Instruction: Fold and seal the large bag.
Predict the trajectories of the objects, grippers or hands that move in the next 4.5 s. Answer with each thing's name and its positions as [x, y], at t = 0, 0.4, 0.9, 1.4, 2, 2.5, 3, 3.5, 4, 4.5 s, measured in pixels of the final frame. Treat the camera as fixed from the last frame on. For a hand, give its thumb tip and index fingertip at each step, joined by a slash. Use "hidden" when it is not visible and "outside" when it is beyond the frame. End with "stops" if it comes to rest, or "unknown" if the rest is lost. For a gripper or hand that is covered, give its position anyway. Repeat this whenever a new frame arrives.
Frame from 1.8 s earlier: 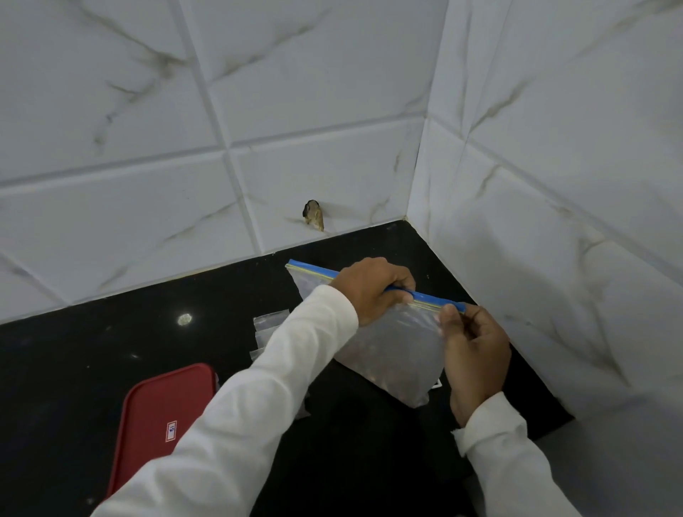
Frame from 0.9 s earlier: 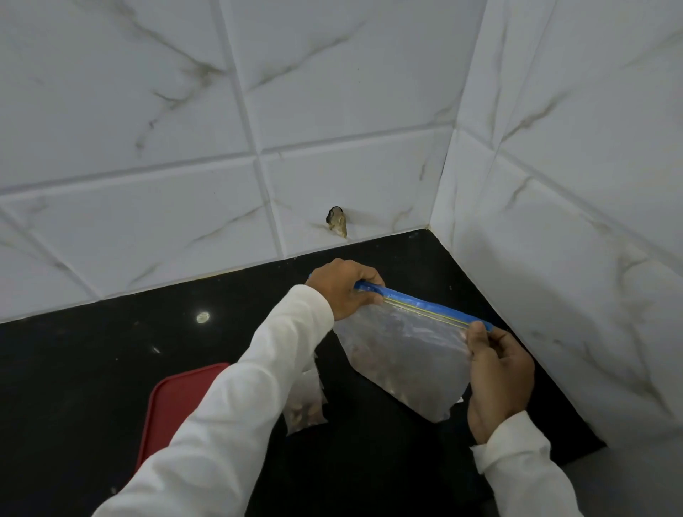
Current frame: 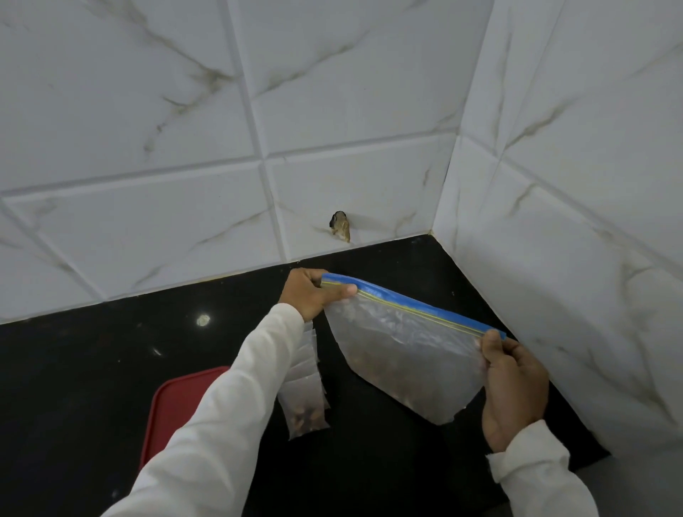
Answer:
large zip bag with blue seal: [411, 350] [414, 350] [407, 376] [406, 393] [414, 388] [410, 392] [402, 412] [402, 418] [396, 414] [395, 417]
left hand: [356, 288]/[349, 286] [349, 286]/[353, 291] [325, 331]/[329, 347] [319, 332]/[324, 347] [383, 367]/[393, 344] [390, 376]/[380, 363] [398, 409]/[386, 406] [396, 423]/[389, 417] [396, 436]/[381, 423] [379, 437]/[377, 431]
right hand: [489, 329]/[480, 335] [500, 323]/[492, 334] [486, 346]/[498, 336] [451, 418]/[459, 396] [464, 384]/[459, 414] [417, 405]/[441, 362] [422, 404]/[432, 422] [438, 440]/[429, 434] [427, 464]/[417, 445] [423, 449]/[408, 423]

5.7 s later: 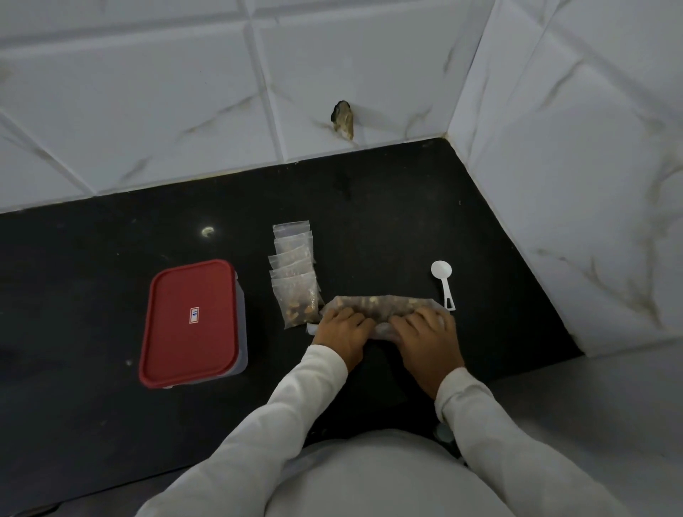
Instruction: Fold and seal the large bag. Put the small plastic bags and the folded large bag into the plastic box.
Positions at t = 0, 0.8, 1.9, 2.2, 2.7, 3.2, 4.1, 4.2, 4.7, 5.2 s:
large zip bag with blue seal: [383, 314] [386, 321] [386, 281] [385, 280] [385, 282] [374, 281] stops
red plastic lid: [190, 321] [190, 321] [190, 321] [190, 321] [190, 321] [190, 321] [190, 321] [190, 321] [186, 316] [163, 318]
left hand: [364, 338]/[371, 322] [367, 359]/[366, 344] [382, 272]/[377, 273] [381, 272]/[373, 269] [381, 280]/[369, 280] [229, 269]/[233, 259] [152, 375]/[147, 357] [153, 373]/[152, 356] [157, 374]/[150, 351] [162, 376]/[158, 348]
right hand: [399, 358]/[400, 337] [395, 346]/[393, 338] [385, 278]/[390, 286] [392, 275]/[395, 279] [391, 282]/[396, 292] [260, 306]/[262, 283] [158, 382]/[166, 352] [152, 382]/[163, 351] [146, 384]/[158, 360] [142, 372]/[127, 364]

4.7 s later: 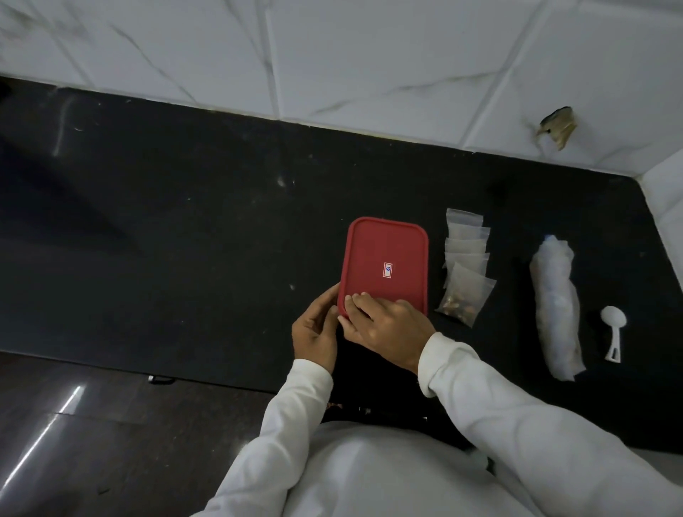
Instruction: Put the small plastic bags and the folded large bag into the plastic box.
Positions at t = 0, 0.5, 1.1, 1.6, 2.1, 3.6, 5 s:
red plastic lid: [386, 269] [388, 265] [392, 262] [412, 200] [410, 200] [293, 282] [297, 284]
left hand: [337, 310]/[344, 288] [338, 313]/[347, 288] [348, 298]/[342, 266] [353, 296]/[345, 270] [319, 262]/[330, 248] [250, 292]/[256, 276] [551, 311]/[550, 304]
right hand: [341, 317]/[350, 299] [356, 307]/[359, 297] [368, 294]/[371, 288] [435, 201]/[434, 206] [489, 170]/[461, 189] [286, 313]/[311, 280] [555, 310]/[577, 298]

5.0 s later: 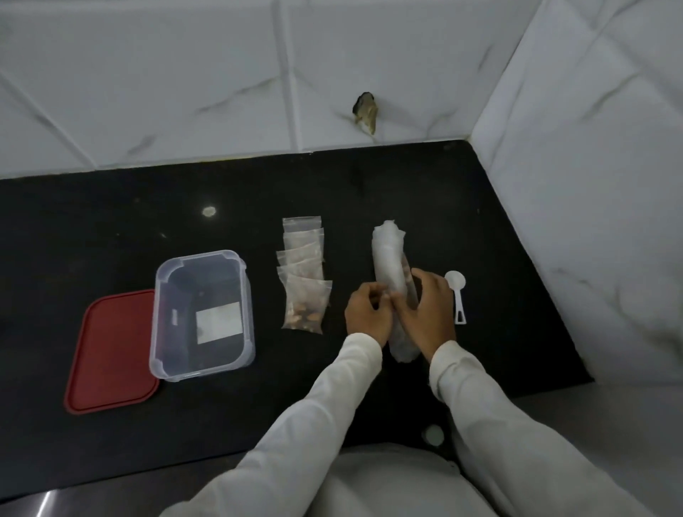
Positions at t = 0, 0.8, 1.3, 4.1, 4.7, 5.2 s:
large zip bag with blue seal: [394, 286] [391, 283] [198, 264] [165, 302] [189, 337] [189, 337]
bunch of small zip bags: [305, 302] [305, 302] [305, 302] [305, 302] [314, 293] [311, 289]
left hand: [384, 296]/[386, 288] [381, 270]/[365, 264] [206, 242]/[195, 232] [225, 328]/[209, 276] [312, 305]/[287, 269] [300, 300]/[276, 262]
right hand: [390, 293]/[411, 274] [382, 277]/[384, 275] [208, 248]/[212, 245] [244, 317]/[229, 299] [321, 300]/[326, 289] [318, 278]/[320, 275]

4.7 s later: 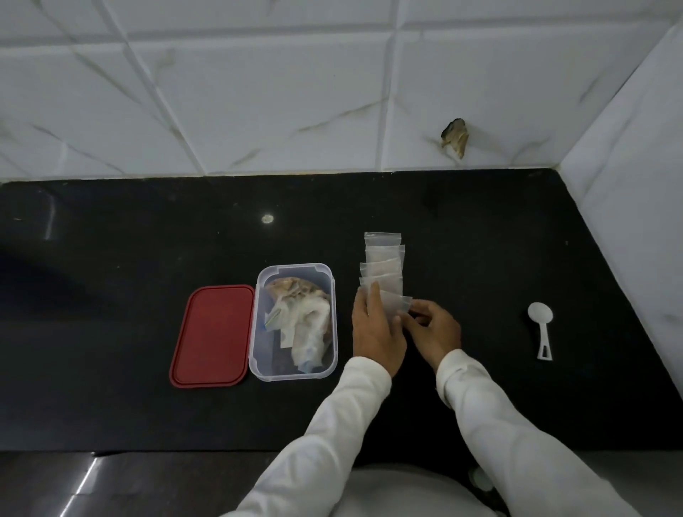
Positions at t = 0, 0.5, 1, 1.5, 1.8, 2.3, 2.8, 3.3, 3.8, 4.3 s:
bunch of small zip bags: [394, 307] [392, 303] [394, 299] [373, 287] [311, 296] [291, 305] [287, 301] [284, 302] [283, 317] [283, 317]
bunch of small zip bags: [384, 260] [384, 260] [384, 260] [384, 260] [384, 260] [384, 260] [384, 260] [384, 260] [382, 271] [384, 278]
left hand: [395, 318]/[373, 281] [383, 312]/[362, 273] [384, 312]/[364, 274] [359, 272]/[360, 275] [297, 286]/[297, 291] [278, 316]/[273, 295] [298, 354]/[296, 303] [302, 350]/[300, 301] [374, 291]/[364, 261] [376, 292]/[350, 252]
right hand: [401, 314]/[406, 305] [400, 293]/[402, 291] [409, 292]/[409, 285] [385, 271]/[384, 267] [323, 286]/[324, 286] [309, 297]/[316, 295] [299, 353]/[297, 306] [297, 348]/[292, 305] [380, 301]/[382, 277] [391, 273]/[407, 255]

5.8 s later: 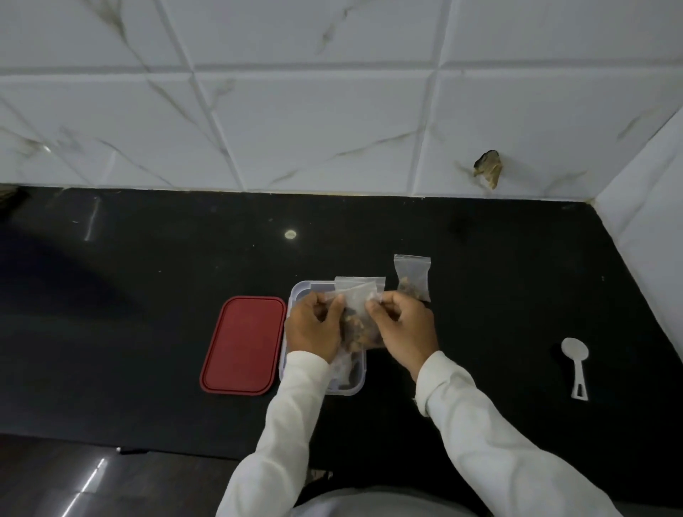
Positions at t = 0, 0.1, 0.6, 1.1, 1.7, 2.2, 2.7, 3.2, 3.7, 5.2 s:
bunch of small zip bags: [360, 313] [348, 323] [331, 331] [334, 317] stops
single small zip bag: [412, 277] [412, 277] [412, 277] [412, 277] [412, 277] [414, 273] [418, 277] [422, 289] [414, 289] [325, 339]
left hand: [339, 295]/[338, 302] [327, 307]/[326, 310] [314, 325]/[306, 318] [331, 385]/[340, 354] [339, 355]/[337, 311] [421, 300]/[413, 278] [403, 289]/[385, 274] [415, 278]/[417, 285] [413, 270]/[414, 275] [324, 368]/[332, 355]
right hand: [370, 300]/[370, 299] [358, 309]/[359, 310] [335, 328]/[347, 285] [333, 356]/[338, 327] [335, 369]/[338, 319] [415, 313]/[421, 280] [422, 286]/[439, 273] [435, 280]/[431, 283] [426, 271]/[419, 276] [327, 360]/[329, 350]

